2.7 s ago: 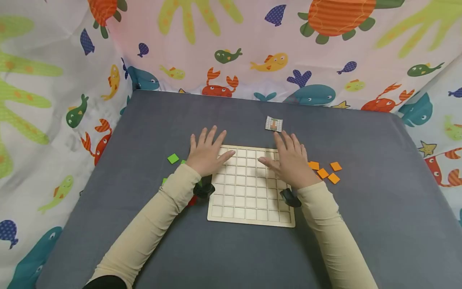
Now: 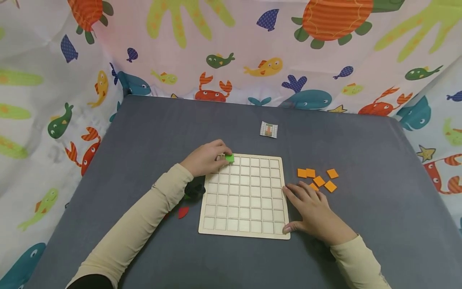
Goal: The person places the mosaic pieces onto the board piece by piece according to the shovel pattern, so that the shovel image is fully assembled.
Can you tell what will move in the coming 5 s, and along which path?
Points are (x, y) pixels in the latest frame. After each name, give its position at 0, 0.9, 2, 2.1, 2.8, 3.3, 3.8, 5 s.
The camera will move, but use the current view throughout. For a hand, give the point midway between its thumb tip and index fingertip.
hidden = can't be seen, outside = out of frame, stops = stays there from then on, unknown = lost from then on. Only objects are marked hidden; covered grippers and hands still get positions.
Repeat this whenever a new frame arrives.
green square tile: (174, 173) (174, 173) (174, 173) (174, 175) (185, 167) (218, 162) (240, 159) (247, 163)
left hand: (232, 160) (238, 162) (181, 176) (180, 177) (190, 169) (219, 165) (243, 163) (251, 164)

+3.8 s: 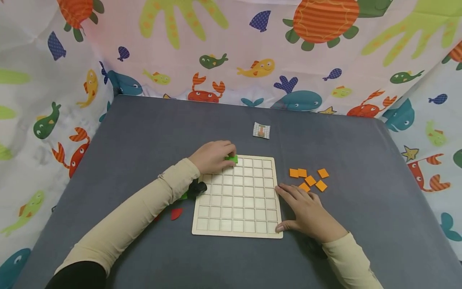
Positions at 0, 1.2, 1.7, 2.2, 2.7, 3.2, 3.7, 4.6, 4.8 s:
green square tile: (177, 167) (177, 167) (177, 167) (177, 167) (184, 170) (200, 162) (230, 155) (251, 163) (251, 163)
left hand: (236, 163) (244, 164) (240, 162) (201, 160) (189, 168) (201, 162) (228, 157) (252, 166) (253, 166)

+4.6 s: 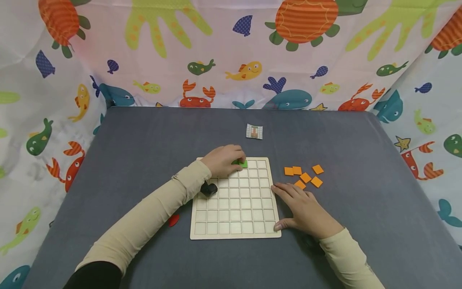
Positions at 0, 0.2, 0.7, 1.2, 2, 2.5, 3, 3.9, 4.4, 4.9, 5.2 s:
orange square tile: (318, 169) (318, 169) (318, 169) (318, 169) (313, 166) (278, 159) (238, 171) (230, 173) stops
left hand: (245, 167) (246, 167) (221, 164) (205, 182) stops

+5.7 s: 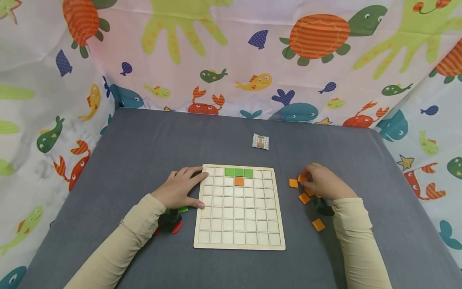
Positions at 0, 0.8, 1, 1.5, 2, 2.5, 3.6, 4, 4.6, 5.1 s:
orange square tile: (300, 178) (244, 185) (239, 190) stops
orange square tile: (293, 183) (293, 183) (293, 183) (293, 183) (293, 182) (293, 182) (247, 191) (241, 200) stops
right hand: (302, 180) (246, 189) (242, 193) (241, 193) (261, 177) (292, 180) (251, 192) (242, 202) (241, 202) (265, 183)

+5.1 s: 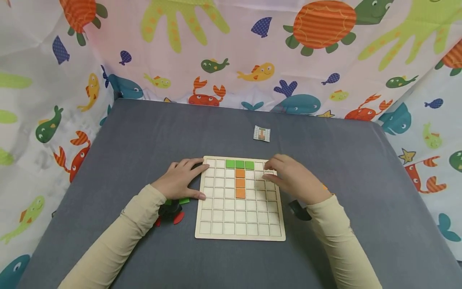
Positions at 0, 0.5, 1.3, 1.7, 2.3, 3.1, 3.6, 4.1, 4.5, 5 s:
orange square tile: (326, 188) (322, 185) (317, 181) (264, 185) (231, 201) stops
orange square tile: (310, 183) (310, 183) (310, 183) (310, 183) (310, 183) (310, 183) (310, 183) (310, 182) (309, 182) (304, 170)
right hand: (266, 176) (312, 186) (313, 180) (264, 185) (230, 202) (247, 187) (318, 169) (309, 180) (308, 181) (302, 172)

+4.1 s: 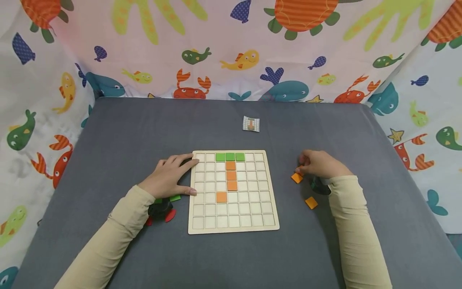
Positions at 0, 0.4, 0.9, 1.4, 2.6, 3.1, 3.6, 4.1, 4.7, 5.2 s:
orange square tile: (301, 171) (300, 171) (294, 159) (240, 188) (230, 196) stops
orange square tile: (311, 202) (311, 202) (311, 202) (311, 202) (311, 202) (311, 202) (310, 201) (292, 191) (245, 195) (242, 196)
right hand: (300, 169) (299, 170) (292, 161) (241, 190) (228, 198) (268, 187) (309, 203) (290, 194) (247, 197) (243, 198)

